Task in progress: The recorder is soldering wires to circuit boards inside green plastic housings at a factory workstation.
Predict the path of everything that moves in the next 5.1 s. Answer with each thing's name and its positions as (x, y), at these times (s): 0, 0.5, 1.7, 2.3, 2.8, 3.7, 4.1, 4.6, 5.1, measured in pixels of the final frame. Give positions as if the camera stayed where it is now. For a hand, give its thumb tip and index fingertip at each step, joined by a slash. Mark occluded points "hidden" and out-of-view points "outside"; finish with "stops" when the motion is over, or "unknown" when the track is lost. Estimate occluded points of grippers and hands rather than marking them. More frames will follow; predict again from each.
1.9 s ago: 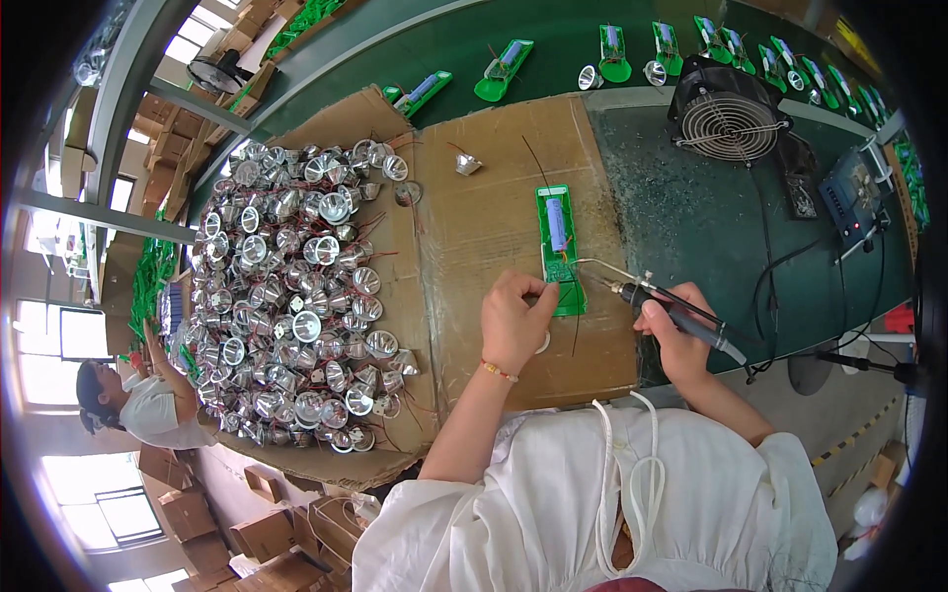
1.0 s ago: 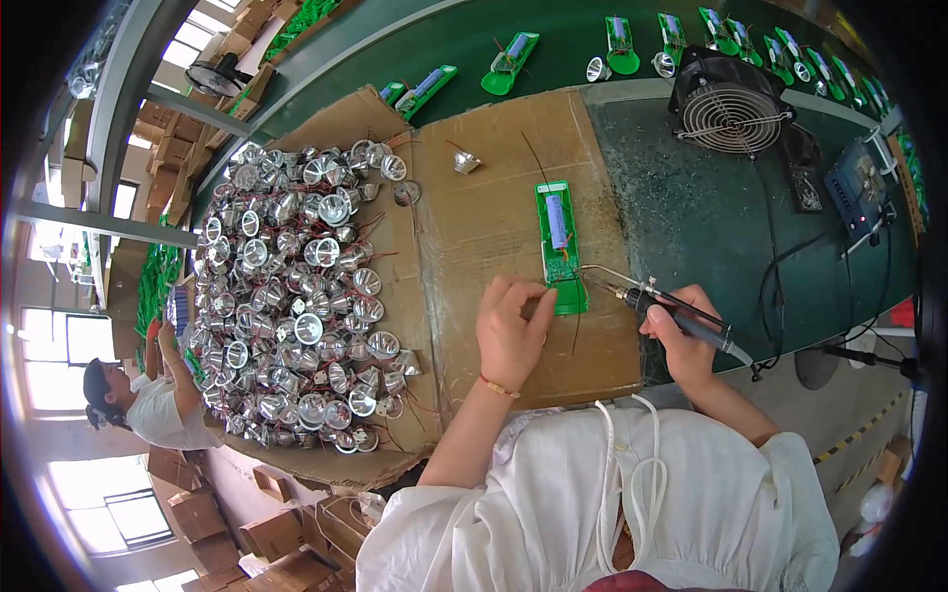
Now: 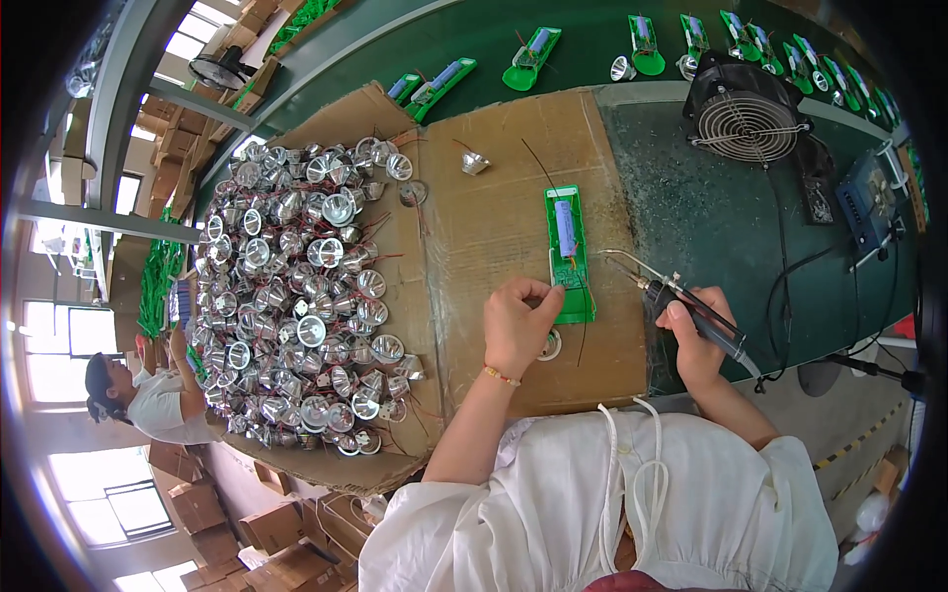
soldering iron: (687, 314) (705, 307) (710, 298) (685, 311) (676, 315) (677, 306) (678, 304) (705, 301) (706, 297)
green plastic housing with battery: (569, 253) (584, 96) (634, 31) stops
green plastic housing with battery: (530, 59) (530, 59) (530, 59) (530, 59) (530, 59) (530, 59) (530, 59) (530, 59) (572, 246)
silver reflector cup with wires: (548, 345) (571, 162) (598, 55) stops
silver reflector cup with wires: (474, 161) (474, 161) (481, 178) (534, 331) hidden hidden hidden (539, 319) (539, 319)
left hand: (556, 289)/(548, 298) (562, 131)/(555, 134) (482, 161)/(470, 154) (541, 289)/(536, 283) (567, 279)/(559, 281) (568, 277)/(561, 283) (570, 278)/(565, 284) (541, 251)/(548, 274) (589, 223)/(566, 185)
right hand: (672, 304)/(682, 301) (671, 290)/(681, 290) (679, 273)/(685, 278) (657, 302)/(671, 294) (644, 305)/(658, 305) (648, 296)/(659, 297) (649, 292)/(659, 295) (682, 284)/(689, 284) (679, 278)/(686, 280)

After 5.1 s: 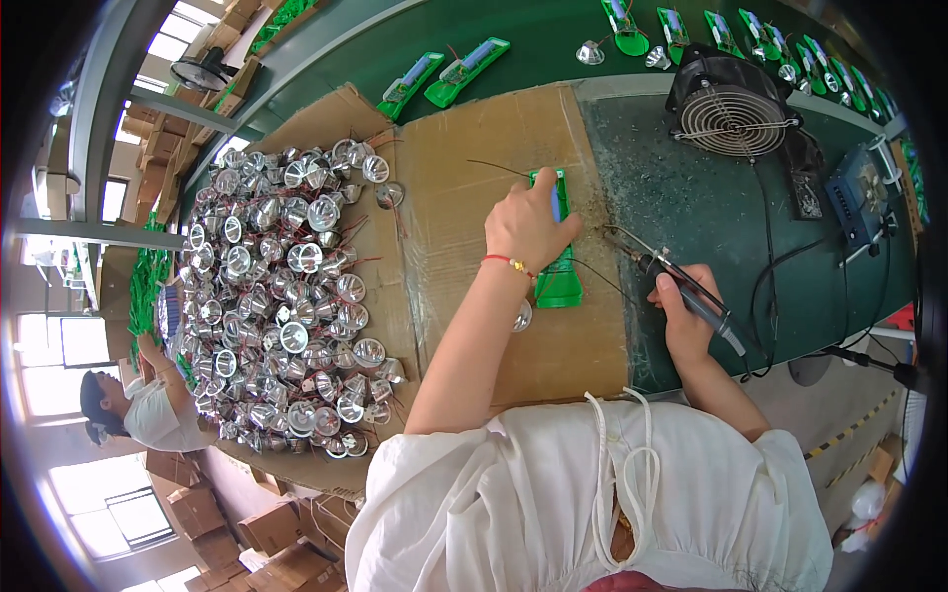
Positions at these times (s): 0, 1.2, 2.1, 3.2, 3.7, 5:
soldering iron: (690, 293) (702, 278) (705, 272) (699, 294) (691, 303) (669, 330)
green plastic housing with battery: (554, 240) (186, 333) (227, 300) hidden hidden hidden
green plastic housing with battery: (465, 71) (465, 71) (465, 71) (465, 71) (512, 46) (550, 233)
silver reflector cup with wires: (520, 315) (318, 358) hidden hidden hidden hidden
left hand: (570, 218)/(547, 179) (180, 258)/(207, 189) (229, 247)/(215, 223) (224, 182)/(212, 171) (510, 88)/(497, 69) (528, 282)/(523, 285)
right hand: (662, 273)/(670, 275) (671, 253)/(675, 258) (683, 253)/(684, 258) (673, 277)/(679, 278) (665, 291)/(674, 288) (637, 326)/(654, 317)

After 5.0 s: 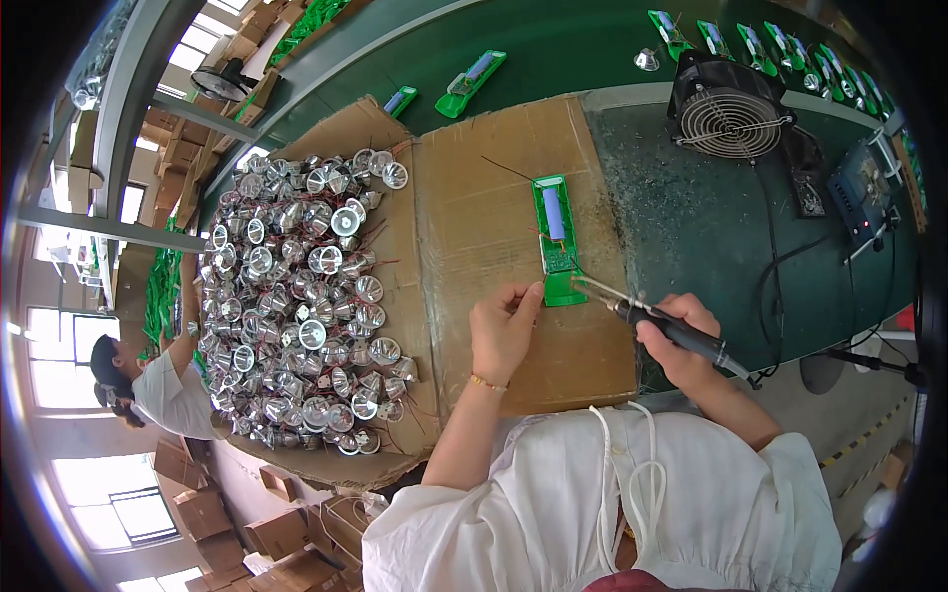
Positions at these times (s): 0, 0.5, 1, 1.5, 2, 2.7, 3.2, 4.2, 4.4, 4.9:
soldering iron: (674, 329) (670, 307) (665, 302) (676, 305) (673, 308) (692, 306) (704, 292) (706, 280) (709, 281) (703, 307)
silver reflector cup with wires: hidden hidden hidden hidden hidden hidden hidden hidden (438, 248) (485, 373)
silver reflector cup with wires: hidden hidden hidden hidden hidden hidden hidden hidden (444, 217) (484, 261)
left hand: (538, 286)/(534, 290) (549, 280)/(544, 287) (549, 277)/(544, 286) (549, 275)/(543, 286) (557, 278)/(550, 283) (549, 273)/(544, 281) (550, 101)/(525, 87) (367, 223)/(366, 226) (398, 227)/(399, 226) (492, 305)/(499, 315)
right hand: (643, 326)/(659, 317) (639, 300)/(652, 296) (633, 289)/(646, 290) (646, 288)/(656, 290) (642, 295)/(653, 298) (669, 287)/(678, 288) (679, 268)/(688, 273) (679, 263)/(686, 267) (681, 260)/(688, 264) (670, 290)/(677, 290)

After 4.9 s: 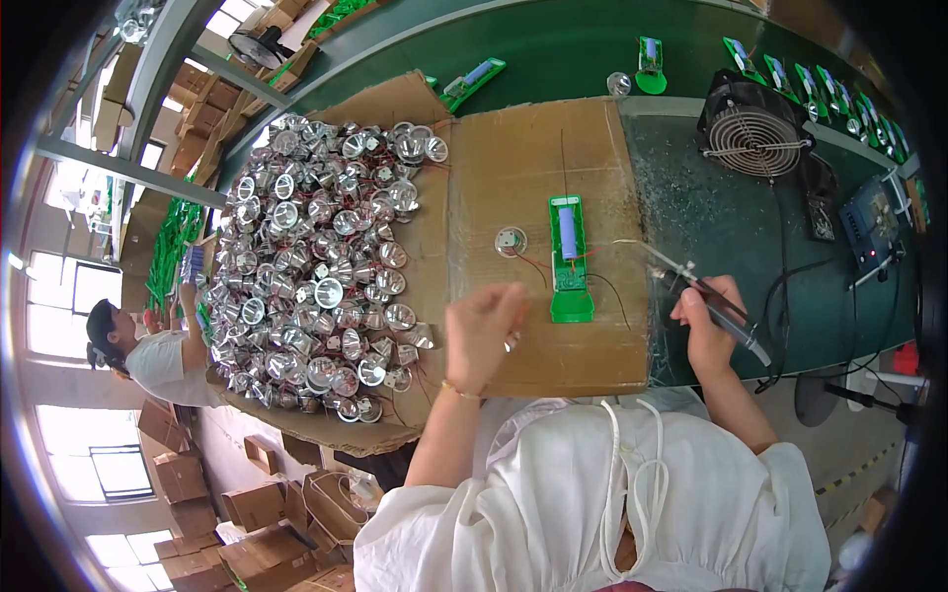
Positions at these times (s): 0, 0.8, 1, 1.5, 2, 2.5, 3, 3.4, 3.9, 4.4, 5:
soldering iron: (717, 308) (672, 319) (688, 322) (686, 329) (675, 333) (699, 328) (722, 309) (716, 310) (717, 312) (719, 313) (709, 334)
green plastic housing with battery: (569, 258) (569, 258) (569, 258) (569, 258) (569, 258) (569, 258) (569, 258) (557, 251) (489, 145) (498, 137) (596, 70)
silver reflector cup with wires: (511, 340) hidden hidden hidden hidden hidden (540, 328) (540, 328) hidden hidden (567, 116)
left hand: (516, 284)/(521, 295) (560, 290)/(554, 298) (559, 292)/(553, 301) (557, 312)/(555, 306) (567, 297)/(559, 302) (566, 298)/(558, 304) (571, 252)/(547, 245) (569, 214)/(556, 188) (446, 90)/(476, 53) (452, 86)/(483, 55) (605, 53)/(580, 26)
right hand: (687, 288)/(694, 290) (640, 308)/(652, 310) (659, 306)/(668, 308) (657, 314)/(667, 314) (642, 321)/(654, 319) (673, 309)/(681, 310) (701, 283)/(705, 289) (690, 283)/(698, 286) (693, 284)/(698, 288) (692, 285)/(698, 289) (681, 314)/(694, 312)

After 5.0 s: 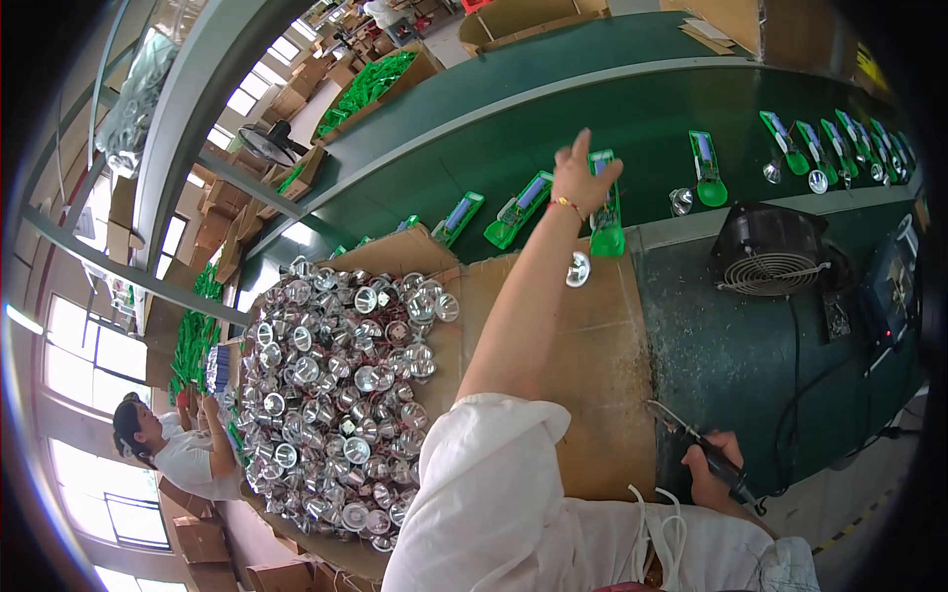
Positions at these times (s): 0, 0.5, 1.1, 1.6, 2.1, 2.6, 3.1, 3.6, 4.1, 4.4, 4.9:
soldering iron: (717, 462) (721, 466) (727, 438) (726, 445) (688, 480) (691, 482) (689, 483) (691, 483) (689, 478) (692, 476) (722, 465)
green plastic housing with battery: (604, 204) (677, 195) stops
green plastic housing with battery: (518, 209) (536, 228) (602, 418) stops
silver reflector cup with wires: (576, 269) (654, 232) stops
silver reflector cup with wires: (526, 403) (526, 403) (529, 401) (555, 445) (578, 485) (578, 483) (579, 482) (579, 483) (585, 484) (586, 484) (627, 222)
left hand: (612, 170)/(584, 138) (537, 240)/(519, 208) (530, 421)/(523, 398) (565, 441)/(557, 438) (587, 440)/(580, 441) (589, 438)/(582, 440) (590, 438)/(583, 440) (587, 438)/(580, 442) (590, 448)/(580, 450) (593, 449)/(581, 451) (581, 443)/(575, 437)
right hand: (690, 446)/(704, 442) (691, 447)/(703, 443) (709, 415)/(711, 415) (703, 426)/(707, 422) (660, 475)/(672, 469) (662, 472)/(672, 468) (659, 476)/(672, 471) (664, 475)/(675, 468) (659, 467)/(669, 463) (663, 464)/(672, 463) (702, 451)/(710, 446)

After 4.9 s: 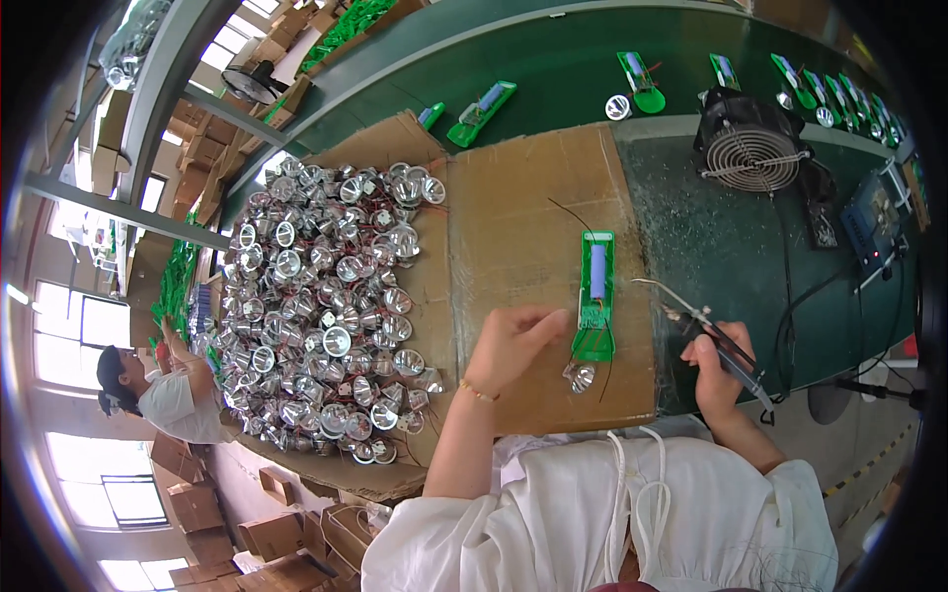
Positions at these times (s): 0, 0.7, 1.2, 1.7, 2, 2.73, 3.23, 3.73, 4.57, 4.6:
soldering iron: (723, 352) (733, 344) (737, 334) (732, 322) (735, 338) (690, 346) (705, 344) (706, 345) (694, 325) (695, 325)
green plastic housing with battery: (481, 112) (497, 91) (570, 237) (586, 272) stops
silver reflector cup with wires: hidden hidden hidden hidden (499, 295) (577, 356) (575, 358) (577, 356) (573, 363) (573, 364)
left hand: (572, 326)/(565, 324) (490, 117)/(472, 88) (566, 259)/(519, 209) (403, 199)/(399, 199) (482, 239)/(487, 245) (582, 317)/(572, 324) (579, 318)/(571, 325) (587, 314)/(576, 309) (586, 313)/(576, 325) (587, 312)/(577, 325)
right hand: (700, 335)/(707, 332) (708, 327)/(718, 325) (712, 313)/(717, 313) (710, 304)/(715, 305) (706, 318)/(713, 314) (658, 335)/(670, 331) (677, 328)/(686, 327) (676, 329)/(685, 326) (657, 316)/(667, 319) (659, 316)/(668, 320)

